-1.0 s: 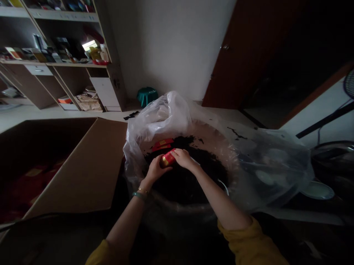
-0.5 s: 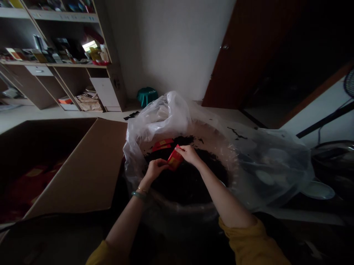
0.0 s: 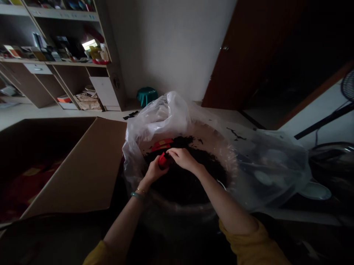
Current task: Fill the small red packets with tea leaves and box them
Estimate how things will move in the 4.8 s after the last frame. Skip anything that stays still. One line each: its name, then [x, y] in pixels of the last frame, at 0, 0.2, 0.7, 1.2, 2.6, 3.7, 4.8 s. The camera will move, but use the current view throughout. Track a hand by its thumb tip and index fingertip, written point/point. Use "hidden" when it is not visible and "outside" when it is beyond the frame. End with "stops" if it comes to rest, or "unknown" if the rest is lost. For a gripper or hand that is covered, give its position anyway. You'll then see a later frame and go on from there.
small red packet: [163, 161] [164, 162] [165, 164] [160, 161] [164, 174] [164, 177] [165, 180]
black handheld heat sealer with white cord: hidden hidden hidden [193, 162] [193, 162] [173, 166] [173, 166]
left hand: [168, 168]/[165, 160] [167, 167]/[164, 162] [167, 170]/[165, 164] [167, 165]/[161, 158] [168, 163]/[166, 162] [174, 176]/[172, 175] [175, 176]/[172, 177]
right hand: [168, 153]/[164, 155] [168, 160]/[165, 158] [169, 164]/[167, 165] [173, 142]/[171, 140] [167, 161]/[167, 163] [170, 171]/[170, 163] [171, 169]/[170, 164]

